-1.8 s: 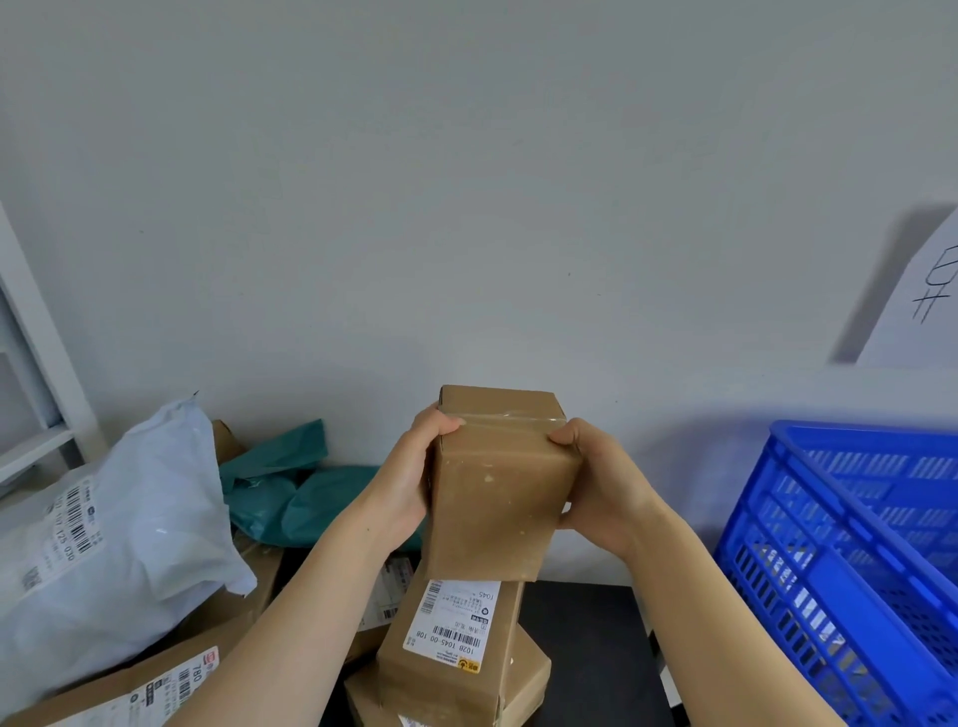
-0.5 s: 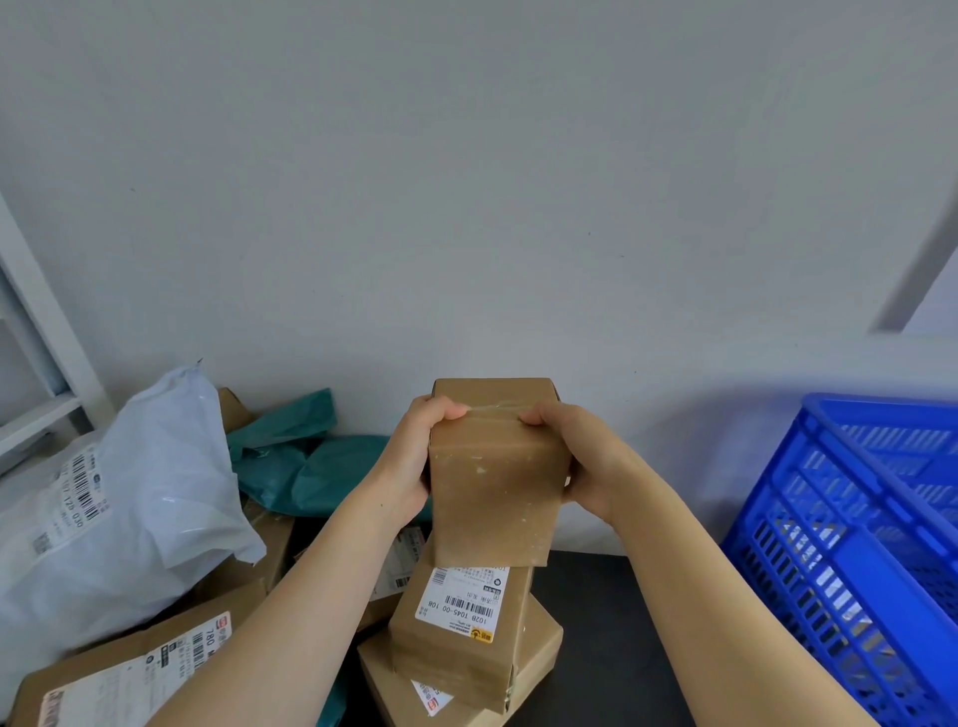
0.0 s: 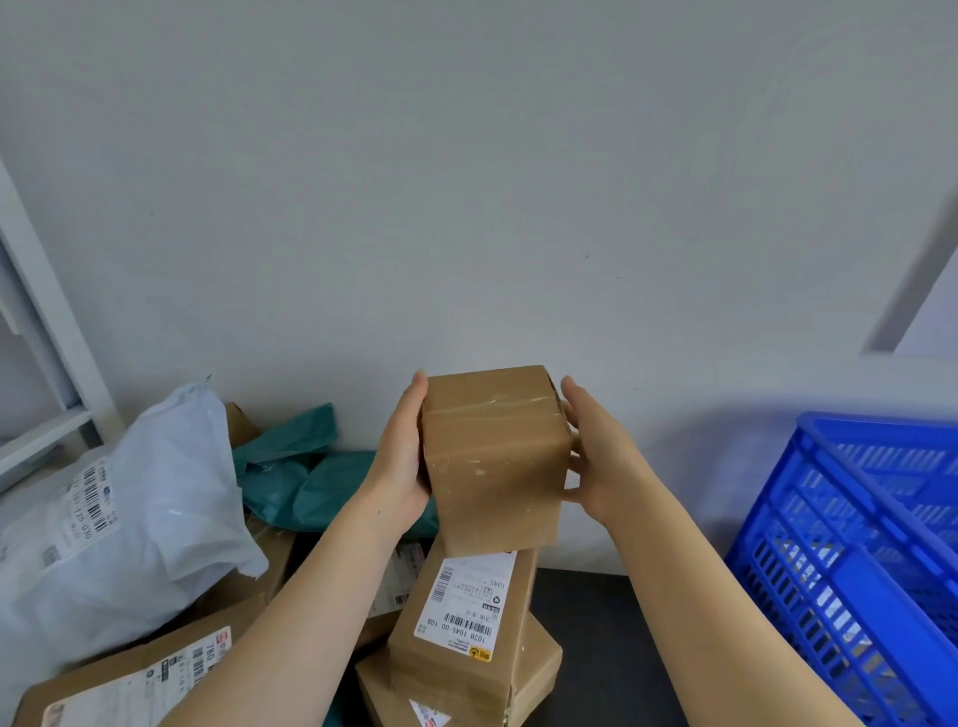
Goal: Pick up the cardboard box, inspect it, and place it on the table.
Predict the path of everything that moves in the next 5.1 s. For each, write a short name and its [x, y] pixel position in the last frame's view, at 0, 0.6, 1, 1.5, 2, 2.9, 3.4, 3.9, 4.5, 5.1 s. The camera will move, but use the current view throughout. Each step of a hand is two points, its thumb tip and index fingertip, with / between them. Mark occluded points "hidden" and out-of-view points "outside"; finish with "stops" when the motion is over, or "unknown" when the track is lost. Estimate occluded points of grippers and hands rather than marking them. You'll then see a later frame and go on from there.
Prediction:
cardboard box with blue-striped white label: [495, 457] [511, 444] [506, 451] [503, 456] [502, 458] [498, 450] [496, 457] [500, 462] [497, 457] [499, 443]
left hand: [429, 373]/[471, 391] [427, 363]/[468, 392] [469, 385]/[494, 412] [478, 416]/[493, 425] [482, 426]/[487, 424] [452, 385]/[457, 401] [469, 405]/[475, 411] [477, 412]/[483, 399] [486, 409]/[485, 417] [487, 395]/[485, 399]
right hand: [561, 383]/[538, 403] [558, 381]/[518, 424] [548, 399]/[513, 415] [519, 426]/[519, 426] [516, 438]/[532, 409] [529, 443]/[528, 435] [516, 415]/[533, 442] [505, 434]/[522, 445] [508, 426]/[517, 434] [512, 417]/[519, 423]

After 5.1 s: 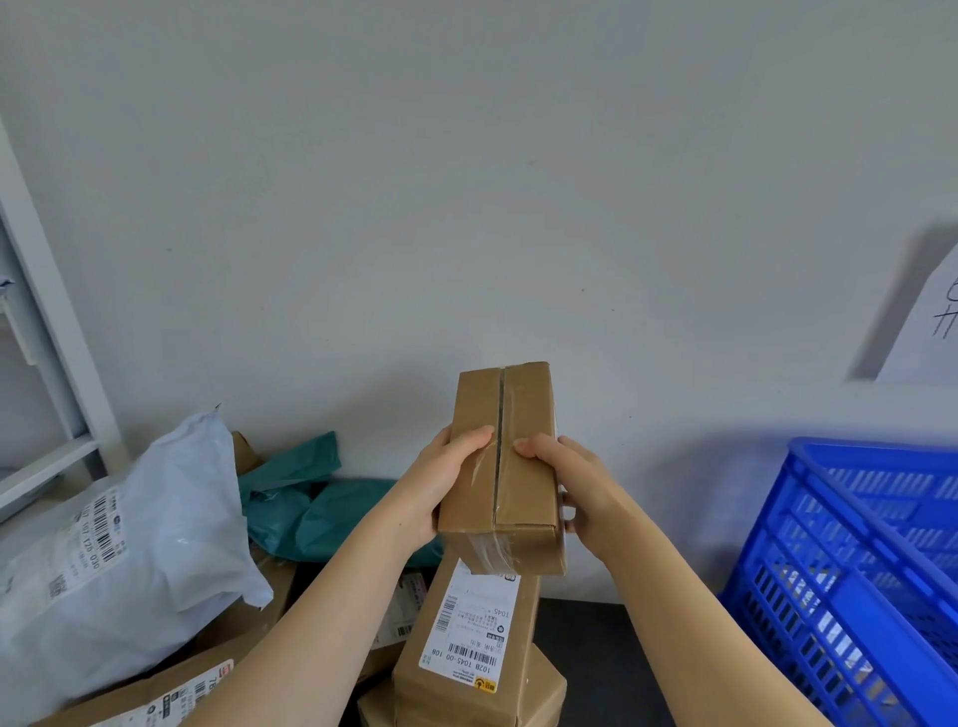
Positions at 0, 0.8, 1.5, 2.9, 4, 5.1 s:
cardboard box with blue-striped white label: [503, 469] [504, 450] [491, 460] [532, 455] [668, 525] [629, 615]
left hand: [491, 422]/[488, 426] [462, 420]/[449, 396] [461, 442]/[478, 444] [512, 450]/[487, 422] [635, 479]/[641, 472] [615, 625]/[587, 578]
right hand: [515, 443]/[521, 450] [570, 456]/[557, 436] [541, 438]/[535, 441] [582, 439]/[586, 421] [703, 486]/[687, 524] [657, 605]/[653, 580]

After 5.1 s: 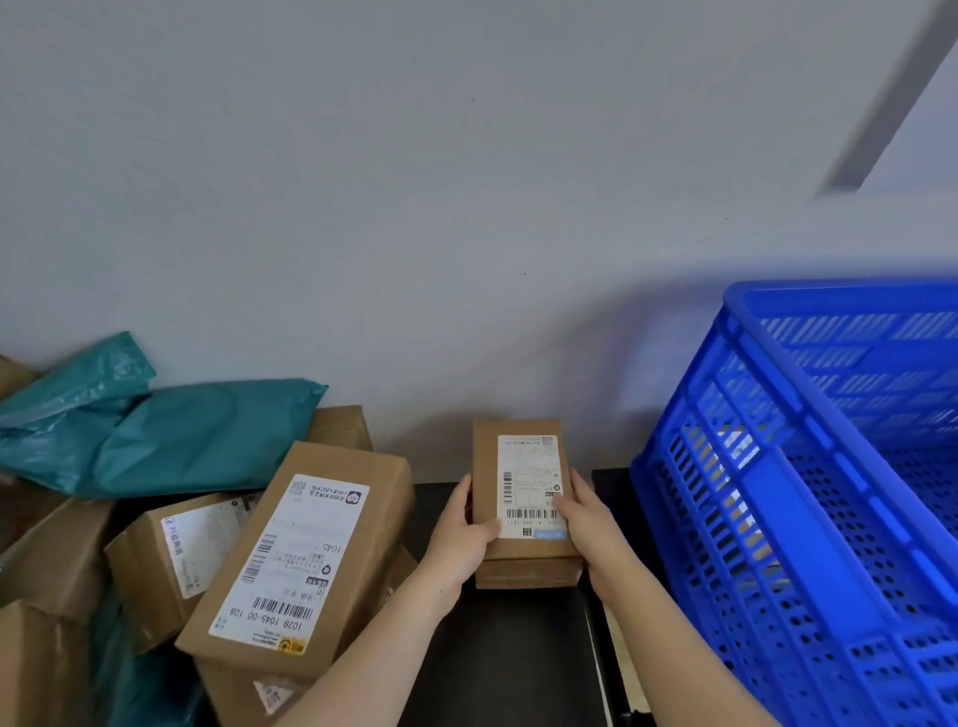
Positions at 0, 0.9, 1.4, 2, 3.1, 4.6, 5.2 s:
cardboard box with yellow-marked white label: [302, 562] [302, 562] [302, 562] [312, 567] [318, 537] [350, 448] [335, 481]
left hand: [500, 522]/[477, 470] [493, 475]/[494, 430] [359, 446]/[378, 404] [274, 517]/[258, 483] [258, 528]/[266, 385] [241, 467]/[267, 449] [284, 478]/[305, 456]
right hand: [551, 494]/[553, 464] [565, 475]/[560, 442] [473, 476]/[448, 455] [347, 542]/[373, 536] [299, 552]/[337, 483] [347, 457]/[448, 431] [330, 470]/[383, 409]

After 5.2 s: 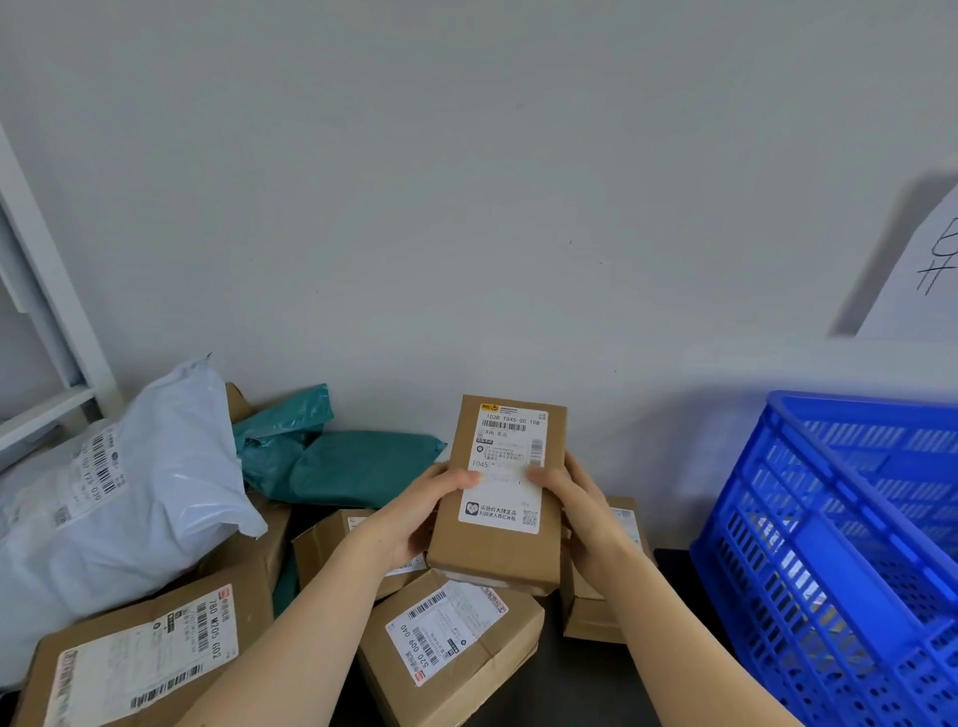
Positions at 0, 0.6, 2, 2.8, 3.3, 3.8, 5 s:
cardboard box with yellow-marked white label: [501, 490] [493, 477] [493, 473] [494, 489] [503, 515] [495, 516] [484, 526]
left hand: [482, 476]/[478, 472] [482, 472]/[470, 454] [481, 467]/[468, 451] [486, 494]/[456, 454] [489, 519]/[464, 463] [478, 555]/[456, 463] [476, 472]/[464, 466]
right hand: [519, 471]/[535, 445] [506, 476]/[521, 447] [501, 471]/[522, 443] [501, 484]/[521, 450] [508, 498]/[526, 460] [498, 522]/[512, 474] [504, 476]/[511, 468]

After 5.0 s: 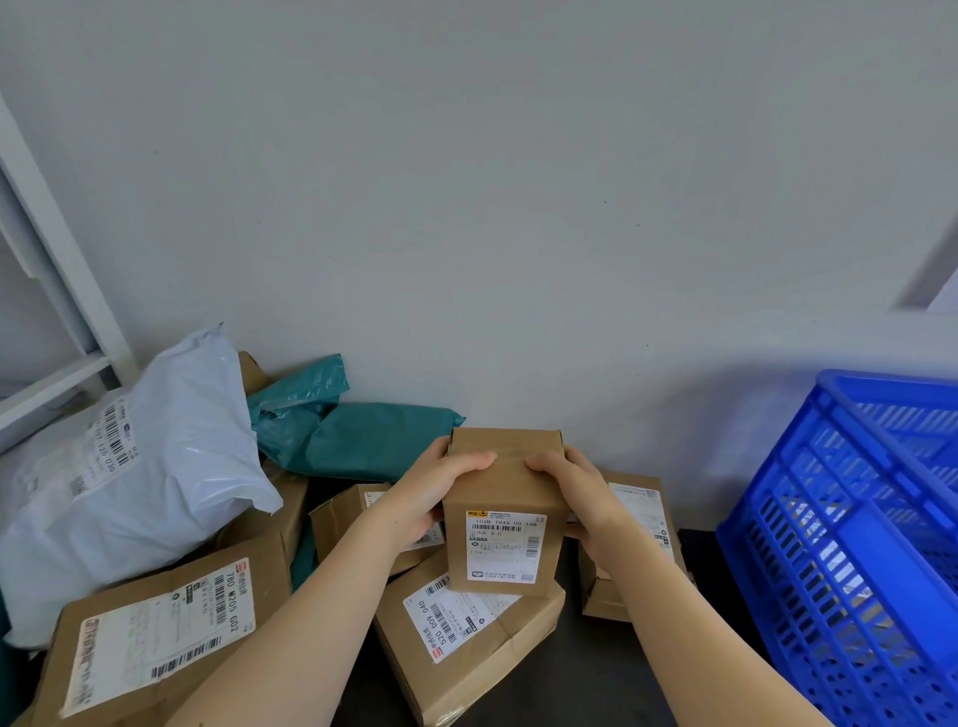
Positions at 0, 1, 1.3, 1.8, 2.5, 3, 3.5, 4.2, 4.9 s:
cardboard box with yellow-marked white label: [506, 510] [509, 497] [515, 486] [520, 460] [518, 466] [520, 473] [521, 468] [529, 463] [527, 477]
left hand: [498, 453]/[485, 445] [501, 456]/[493, 465] [507, 447]/[497, 451] [453, 376]/[503, 416] [474, 382]/[495, 420] [492, 435]/[492, 452] [504, 440]/[499, 440] [508, 439]/[500, 441] [515, 473]/[479, 409]
right hand: [527, 457]/[534, 447] [527, 448]/[527, 456] [536, 427]/[533, 443] [584, 395]/[556, 412] [562, 400]/[550, 435] [543, 434]/[535, 450] [537, 448]/[534, 445] [543, 449]/[545, 427] [552, 422]/[549, 415]

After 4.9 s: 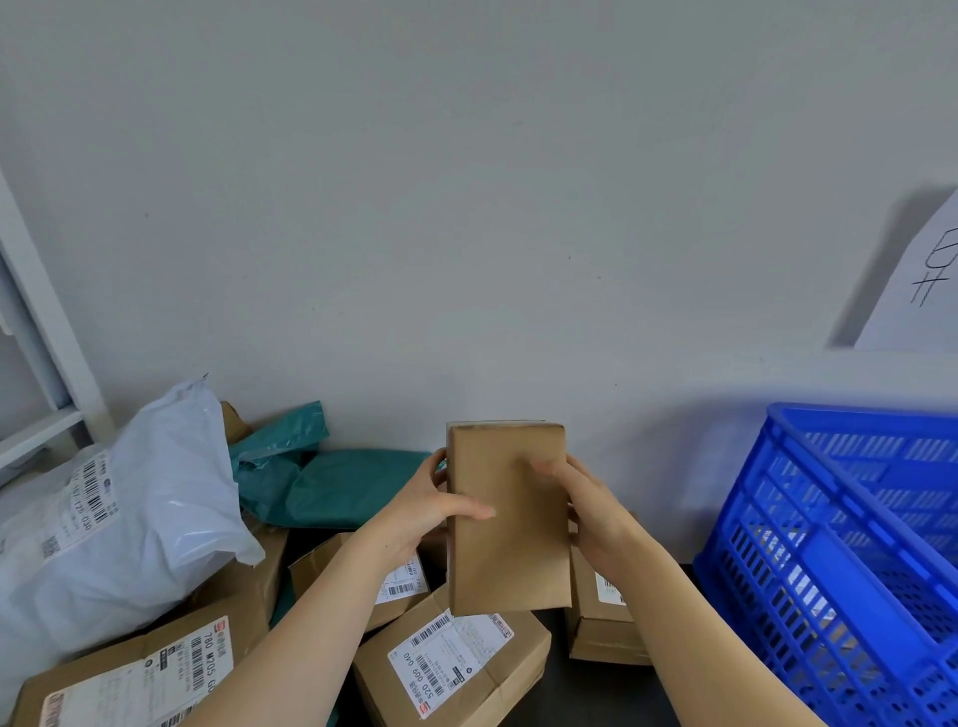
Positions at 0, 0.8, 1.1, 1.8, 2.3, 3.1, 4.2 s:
cardboard box with yellow-marked white label: [509, 516] [502, 529] [496, 524] [487, 513] [510, 522] [506, 520] [506, 512]
left hand: [497, 512]/[460, 451] [488, 470]/[475, 457] [479, 472]/[469, 448] [468, 451]/[459, 446] [452, 438]/[466, 466] [515, 492]/[501, 489] [507, 482]/[492, 483]
right hand: [530, 461]/[527, 454] [518, 476]/[527, 466] [513, 479]/[515, 469] [484, 479]/[516, 441] [534, 465]/[576, 440] [514, 481]/[521, 473] [512, 466]/[520, 461]

